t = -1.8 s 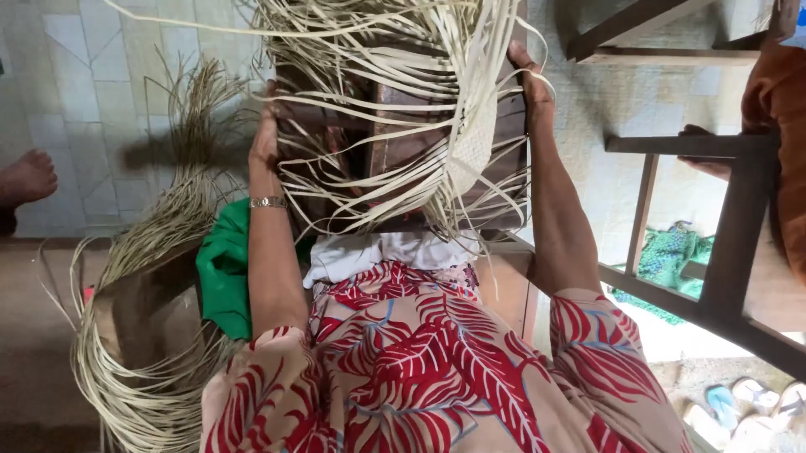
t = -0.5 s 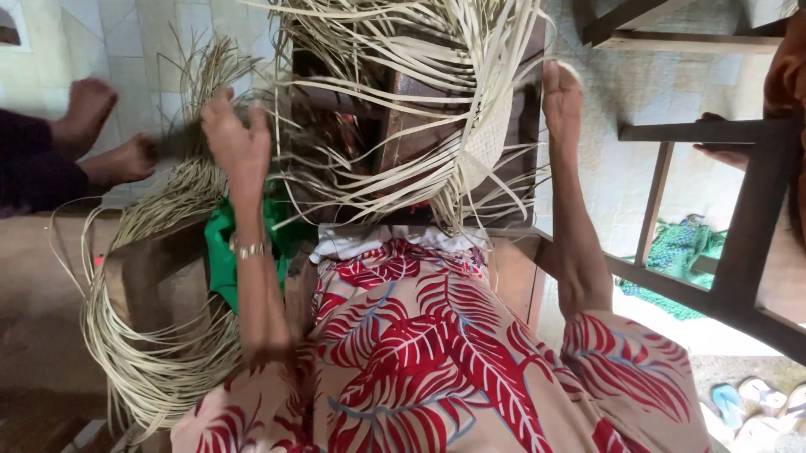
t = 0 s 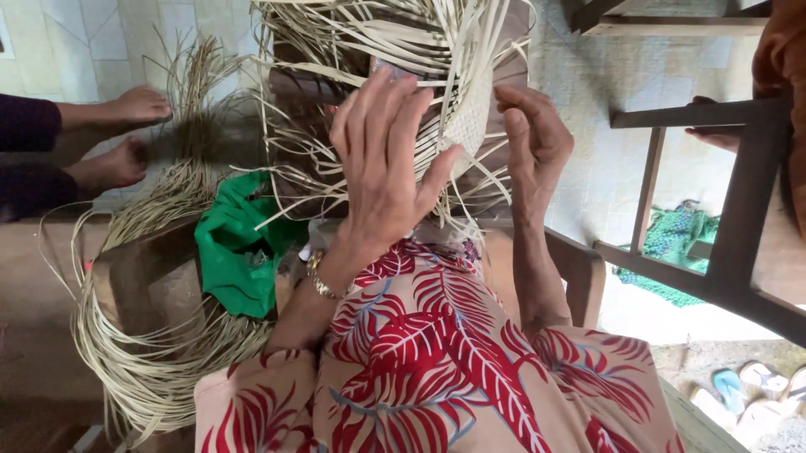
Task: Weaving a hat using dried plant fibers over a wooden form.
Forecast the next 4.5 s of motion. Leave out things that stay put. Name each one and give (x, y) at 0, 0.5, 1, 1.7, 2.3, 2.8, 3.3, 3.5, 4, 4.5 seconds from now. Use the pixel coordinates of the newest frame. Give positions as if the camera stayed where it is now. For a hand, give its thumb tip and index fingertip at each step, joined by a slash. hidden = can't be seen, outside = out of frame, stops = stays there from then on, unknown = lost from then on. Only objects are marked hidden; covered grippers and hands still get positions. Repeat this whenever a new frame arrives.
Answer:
left hand: (461, 146)/(428, 96) (462, 100)/(453, 100) (462, 88)/(439, 100) (473, 94)/(448, 96) (468, 135)/(463, 93) (462, 83)/(456, 92) (462, 79)/(461, 89) (459, 81)/(460, 86) (462, 90)/(459, 88) (455, 95)/(455, 84)
right hand: (511, 112)/(499, 92) (477, 99)/(465, 73) (467, 81)/(472, 81) (483, 56)/(470, 48) (496, 104)/(501, 104) (494, 167)/(484, 138) (480, 100)/(477, 102) (487, 102)/(475, 102) (490, 104)/(478, 102) (486, 82)/(472, 81)

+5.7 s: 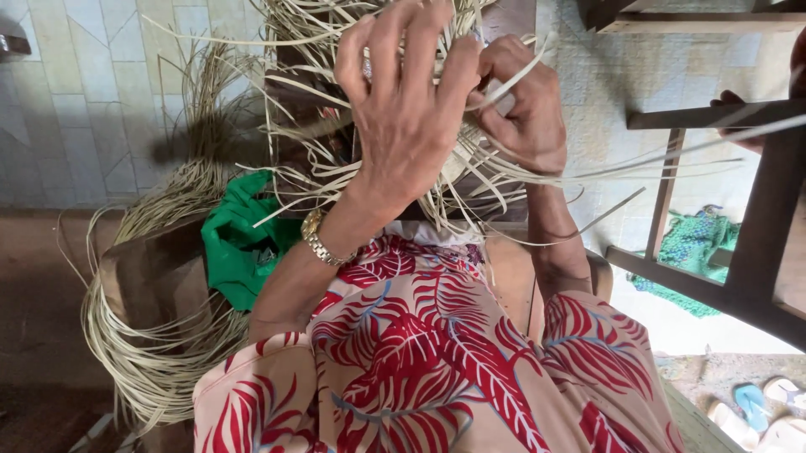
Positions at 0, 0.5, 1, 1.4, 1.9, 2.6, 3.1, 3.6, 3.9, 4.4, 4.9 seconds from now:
partly woven straw hat: (453, 111) (458, 100) (457, 100) (452, 101) (449, 98) (445, 97) (445, 95) (437, 96) (434, 98) (427, 93) (441, 96)
left hand: (452, 35)/(461, 50) (436, 85)/(448, 97) (448, 93)/(450, 101) (443, 86)/(443, 101) (439, 74)/(439, 96) (425, 82)/(438, 91) (432, 99)/(415, 98) (217, 141)/(223, 154) (227, 115)/(60, 123) (399, 82)/(376, 47) (370, 92)/(357, 115)
right hand: (468, 92)/(471, 87) (500, 88)/(493, 78) (477, 124)/(460, 92) (478, 98)/(469, 91) (471, 92)/(467, 89) (721, 184)/(629, 168) (481, 207)/(487, 95) (391, 201)/(410, 114) (396, 183)/(424, 99) (406, 154)/(425, 82) (521, 87)/(514, 82)

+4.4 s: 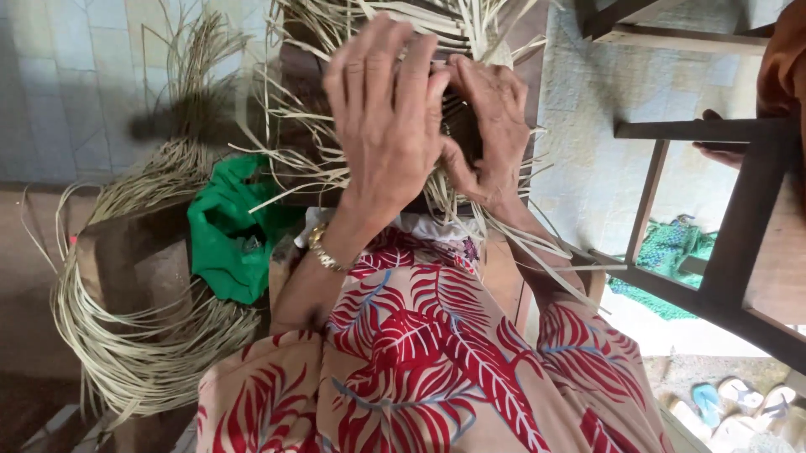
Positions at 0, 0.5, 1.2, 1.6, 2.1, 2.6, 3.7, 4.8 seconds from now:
partly woven straw hat: (463, 83) (473, 88) (479, 93) (470, 93) (469, 94) (475, 93) stops
left hand: (438, 69)/(418, 31) (401, 78)/(384, 102) (396, 84)/(375, 125) (397, 87)/(378, 129) (409, 93)/(386, 115) (456, 99)/(467, 100) (453, 92)/(472, 75) (450, 89)/(464, 88)
right hand: (435, 144)/(460, 72) (544, 86)/(539, 80) (548, 63)/(539, 50) (508, 19)/(504, 20) (503, 30)/(496, 34) (508, 34)/(512, 17) (470, 39)/(476, 41) (475, 58)/(480, 65)

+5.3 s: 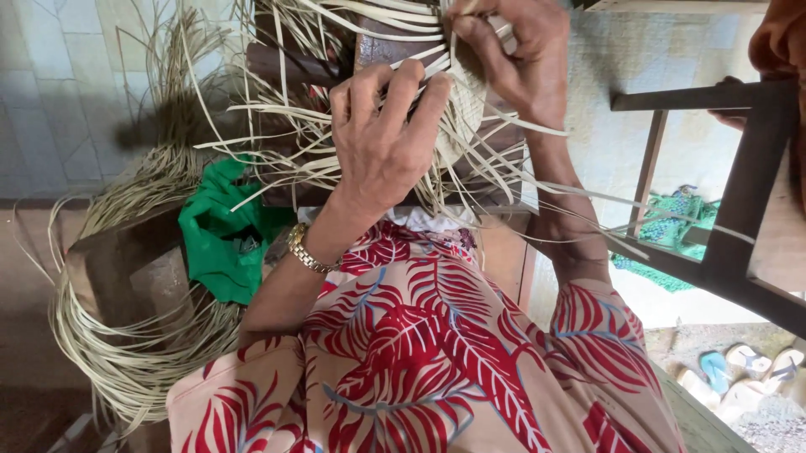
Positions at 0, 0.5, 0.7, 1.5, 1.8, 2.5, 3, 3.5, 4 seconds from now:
partly woven straw hat: (453, 83) (454, 85) (454, 83) (453, 88) (452, 89) (453, 91) (449, 95) (446, 102) (451, 89)
left hand: (422, 72)/(437, 77) (432, 73)/(440, 75) (421, 74)/(439, 74) (419, 75)/(437, 77) (423, 79)/(438, 83) (416, 82)/(434, 90) (416, 94)/(432, 89) (417, 100)/(433, 102) (439, 100)/(431, 105)
right hand: (456, 15)/(459, 32) (470, 63)/(449, 66) (466, 82)/(459, 73) (472, 110)/(471, 49) (452, 110)/(448, 76) (482, 72)/(451, 51) (450, 43)/(450, 50) (478, 111)/(481, 105) (509, 64)/(502, 58)

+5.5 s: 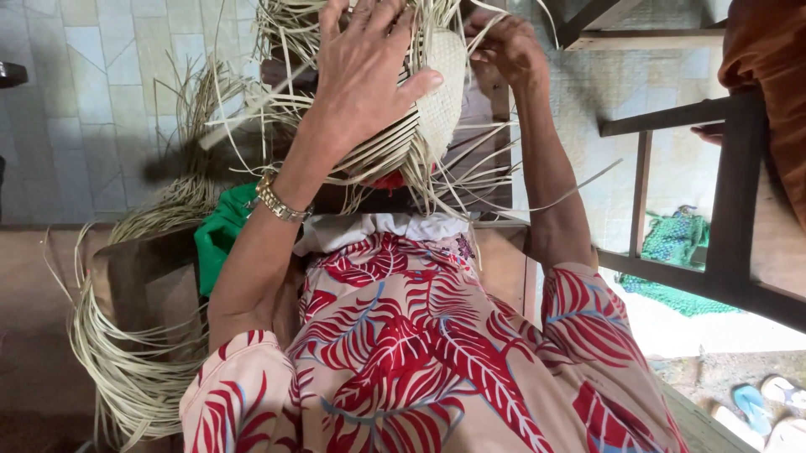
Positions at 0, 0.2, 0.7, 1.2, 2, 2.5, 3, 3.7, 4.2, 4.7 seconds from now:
partly woven straw hat: (428, 86) (426, 84) (434, 89) (415, 79) (406, 80) stops
small clear glass bottle: hidden hidden hidden hidden (440, 134) (427, 100) (422, 100) (439, 143) (446, 106) (431, 87)
left hand: (441, 76)/(417, 11) (438, 72)/(426, 32) (427, 42)/(417, 50) (428, 65)/(402, 56) (423, 57)/(398, 52) unknown
right hand: (512, 23)/(500, 25) (474, 35)/(466, 31) (467, 36)/(472, 44) (506, 32)/(502, 32) (479, 144)/(457, 117) (435, 113)/(436, 75) (446, 95)/(433, 75) (463, 137)/(454, 131) (512, 79)/(486, 101) (472, 57)/(448, 56)

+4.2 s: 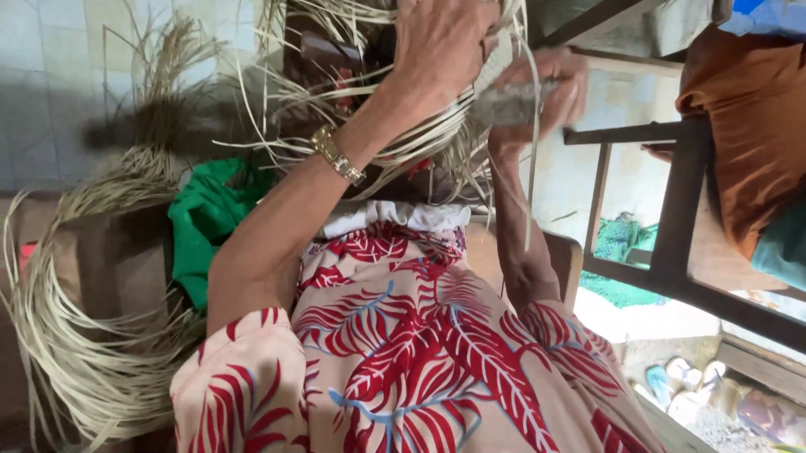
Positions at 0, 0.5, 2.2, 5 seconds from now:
small clear glass bottle: (514, 103) (512, 83) (517, 102) (533, 48)
left hand: (471, 41)/(477, 53) (457, 35)/(482, 13) (462, 31)/outside (473, 42)/(476, 38)
right hand: (584, 85)/(558, 103) (569, 60)/(529, 55) (570, 86)/(538, 79) (592, 27)/(549, 35)

